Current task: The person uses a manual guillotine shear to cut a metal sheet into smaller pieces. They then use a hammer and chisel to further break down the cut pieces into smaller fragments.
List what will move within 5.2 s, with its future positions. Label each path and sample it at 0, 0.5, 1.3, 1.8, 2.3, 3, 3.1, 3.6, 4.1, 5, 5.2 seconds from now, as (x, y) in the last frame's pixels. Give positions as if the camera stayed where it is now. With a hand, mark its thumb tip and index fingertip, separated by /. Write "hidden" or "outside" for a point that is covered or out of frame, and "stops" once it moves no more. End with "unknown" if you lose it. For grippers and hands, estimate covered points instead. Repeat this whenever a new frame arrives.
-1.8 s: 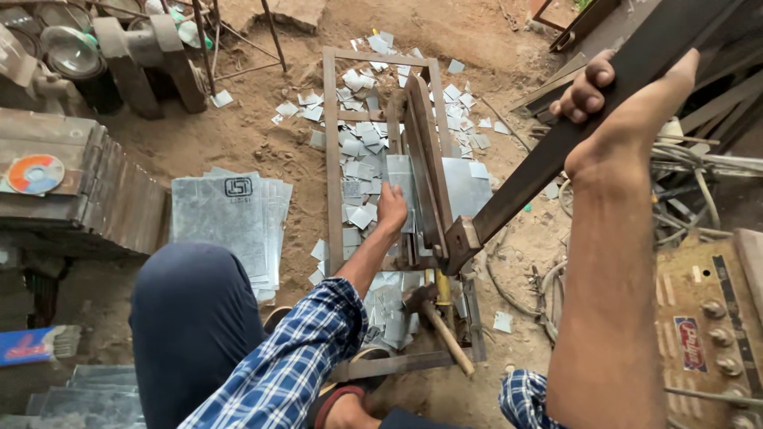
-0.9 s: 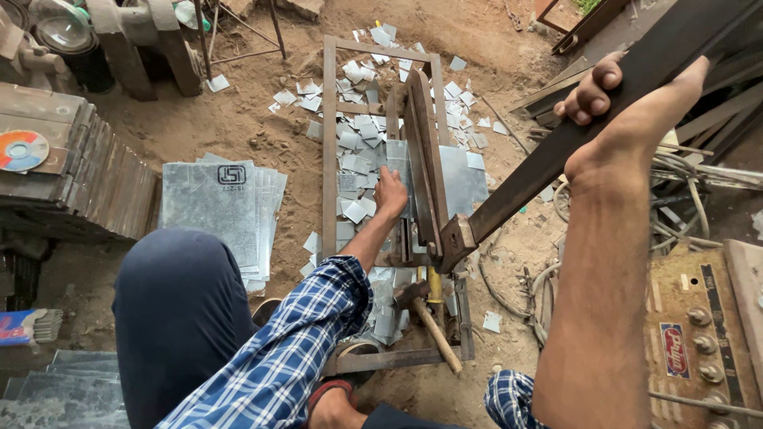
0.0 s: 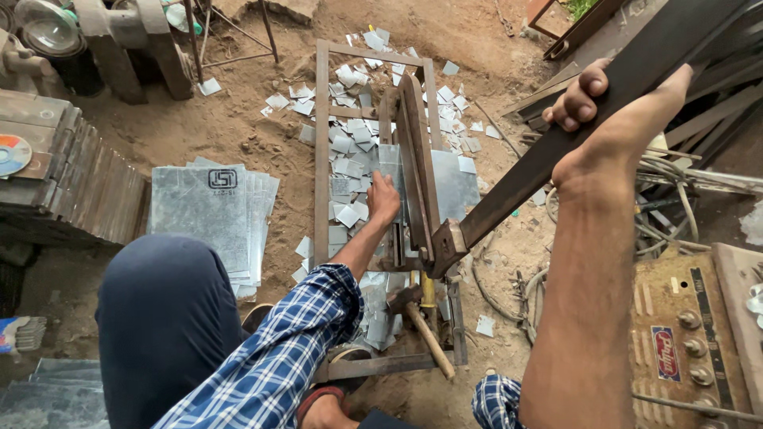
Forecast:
long steel shear lever: (575, 131) (563, 138) (568, 142) (568, 144) (484, 392) (547, 156) (542, 151) (492, 291) stops
notched galvanized metal sheet: (432, 186) (428, 188) (433, 191) (434, 192) (430, 196) (435, 194) (432, 214) (392, 287) (380, 303) (353, 335) (355, 328)
left hand: (391, 167)/(383, 170) (385, 169)/(380, 177) (390, 171)/(386, 181) (391, 170)/(387, 179) (380, 175)/(377, 182) (393, 171)/(392, 189) (389, 186)/(387, 202) (370, 246)/(350, 263) (394, 262)/(361, 266) (353, 303)/(331, 313) (348, 301)/(331, 303)
right hand: (693, 61)/(609, 78) (668, 79)/(592, 103) (674, 91)/(602, 115) (674, 99)/(601, 129) (510, 404)/outside (737, 105)/(618, 87) (709, 100)/(623, 82) outside/(498, 415) (443, 372)/(450, 354) (401, 363)/(395, 355) (406, 359)/(395, 355)

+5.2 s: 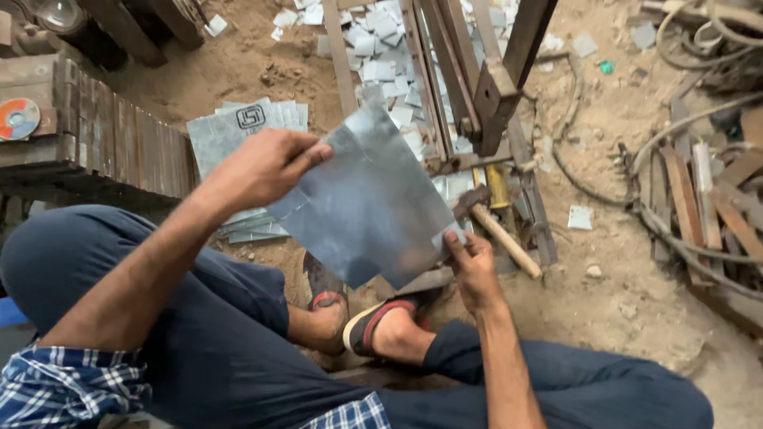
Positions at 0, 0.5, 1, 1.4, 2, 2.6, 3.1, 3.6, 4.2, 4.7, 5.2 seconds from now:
notched galvanized metal sheet: (364, 200) (409, 203) (378, 194) (346, 215) (414, 253) (347, 209) (411, 217) (389, 204) (376, 254) (357, 243) (345, 212)
small square metal offcut: (448, 240) (463, 234) (448, 235) (427, 269) (447, 257) (430, 270) (438, 253) (440, 244) (457, 291) (446, 278) (427, 265)
left hand: (329, 153)/(315, 166) (373, 204)/(365, 181) (354, 156)/(350, 153) (324, 146)/(294, 170) (385, 273)/(388, 260) (330, 140)/(305, 148) (399, 208)/(378, 201) (371, 176)/(350, 172) (353, 170)/(335, 176) (343, 146)/(314, 154) (339, 131)/(299, 156)
right hand: (450, 236)/(438, 235) (466, 230)/(458, 243) (449, 235)/(444, 235) (428, 270)/(417, 276) (443, 249)/(444, 261) (431, 267)/(419, 272) (438, 250)/(439, 272) (437, 242)/(447, 259) (460, 291)/(443, 285) (444, 280)/(440, 283) (437, 275)/(434, 258)

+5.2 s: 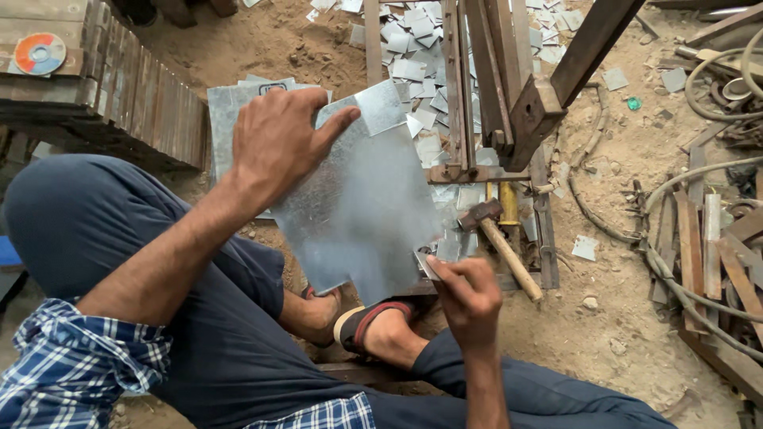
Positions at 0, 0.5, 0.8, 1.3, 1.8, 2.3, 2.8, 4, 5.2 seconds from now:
notched galvanized metal sheet: (352, 197) (384, 183) (407, 230) (405, 249) (413, 250) (421, 247) (414, 243) (412, 251) (411, 252)
small square metal offcut: hidden hidden (439, 241) (436, 272) (439, 262) (444, 259) (445, 249) (441, 258) (440, 258)
left hand: (360, 112)/(313, 131) (394, 170)/(355, 155) (408, 238)/(385, 204) (401, 242)/(393, 226) (394, 231)/(383, 229) (398, 232)/(391, 228) (397, 226)/(394, 217) (393, 233)/(380, 234) (392, 231)/(375, 232)
right hand: (434, 274)/(434, 257) (437, 254)/(433, 252) (436, 262)/(460, 225) (432, 271)/(437, 270) (454, 253)/(454, 275) (459, 247)/(443, 245) (431, 264)/(435, 257) (447, 265)/(444, 266) (462, 256)/(440, 258)

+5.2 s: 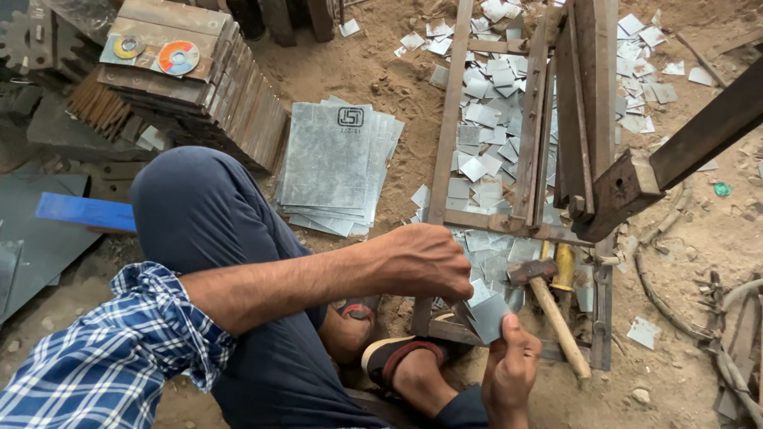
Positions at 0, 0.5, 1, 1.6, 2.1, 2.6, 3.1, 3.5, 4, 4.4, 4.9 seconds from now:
notched galvanized metal sheet: (463, 305) (461, 301) (467, 302) (468, 299) (472, 292) (471, 294) (465, 297) (458, 290) (434, 257) (431, 247) (482, 252)
left hand: (448, 280)/(432, 278) (448, 282)/(439, 277) (446, 281)/(439, 276) (449, 282)/(443, 278) (454, 279)/(448, 271) (456, 275)/(448, 271) (450, 279)/(448, 273) (450, 281)/(444, 270) (446, 235)/(438, 228) (435, 211)/(410, 216) (450, 217)/(458, 227)
right hand: (514, 321)/(489, 317) (480, 323)/(483, 312) (479, 332)/(493, 325) (506, 318)/(488, 315) (486, 327)/(543, 303) (475, 314)/(502, 285) (469, 318)/(473, 308) (472, 314)/(475, 302) (511, 309)/(527, 294) (487, 308)/(516, 277) (503, 311)/(512, 280)

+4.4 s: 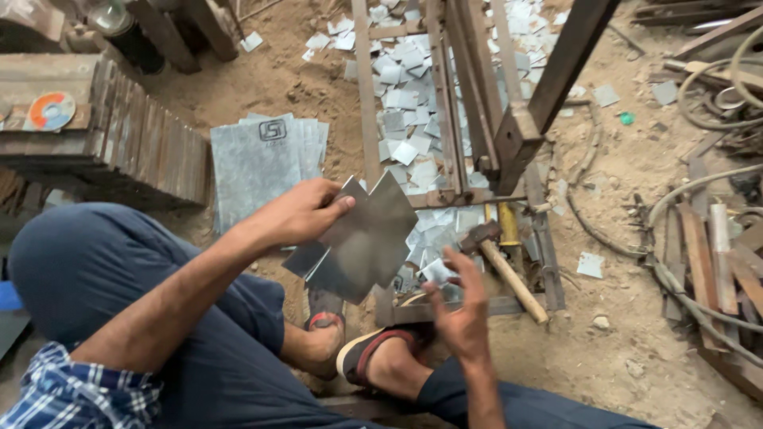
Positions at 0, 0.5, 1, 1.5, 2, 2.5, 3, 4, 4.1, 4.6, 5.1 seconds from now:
notched galvanized metal sheet: (360, 238) (407, 231) (437, 245) (432, 237) (407, 247) (394, 263) (405, 278) (409, 262) (408, 263) (401, 239) (401, 264)
left hand: (353, 202)/(332, 213) (367, 204)/(381, 212) (319, 184)/(338, 149) (387, 228)/(406, 131) (373, 225)/(377, 219) (363, 253)/(367, 250) (379, 267)/(379, 263) (380, 259)/(385, 253) (377, 256)/(385, 249) (402, 268)/(427, 252) (398, 279)/(402, 278)
right hand: (423, 283)/(447, 245) (441, 282)/(442, 250) (486, 298)/(485, 280) (473, 291)/(474, 284) (446, 276)/(450, 259) (429, 296)/(432, 284) (444, 293)/(445, 299) (438, 291)/(443, 282) (430, 295)/(437, 285) (439, 287)/(443, 273) (441, 293)/(435, 298)

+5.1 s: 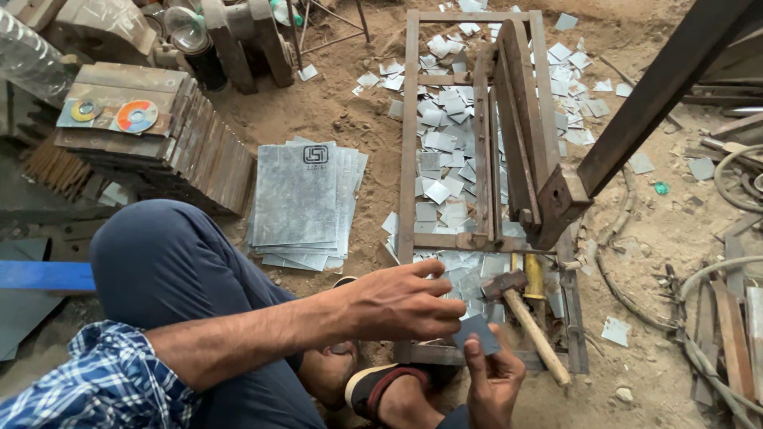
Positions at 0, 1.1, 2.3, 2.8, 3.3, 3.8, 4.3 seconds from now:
notched galvanized metal sheet: (435, 307) (417, 299) (416, 295) (411, 294) (414, 292) (408, 288) (408, 285)
left hand: (434, 323)/(438, 323) (427, 318)/(427, 307) (428, 314)/(429, 307) (425, 319)/(425, 309) stops
right hand: (469, 342)/(463, 346) (438, 345)/(452, 324) (442, 341)/(452, 316) (438, 344)/(452, 316) (444, 342)/(454, 319) (441, 341)/(445, 325) (442, 340)/(445, 328)

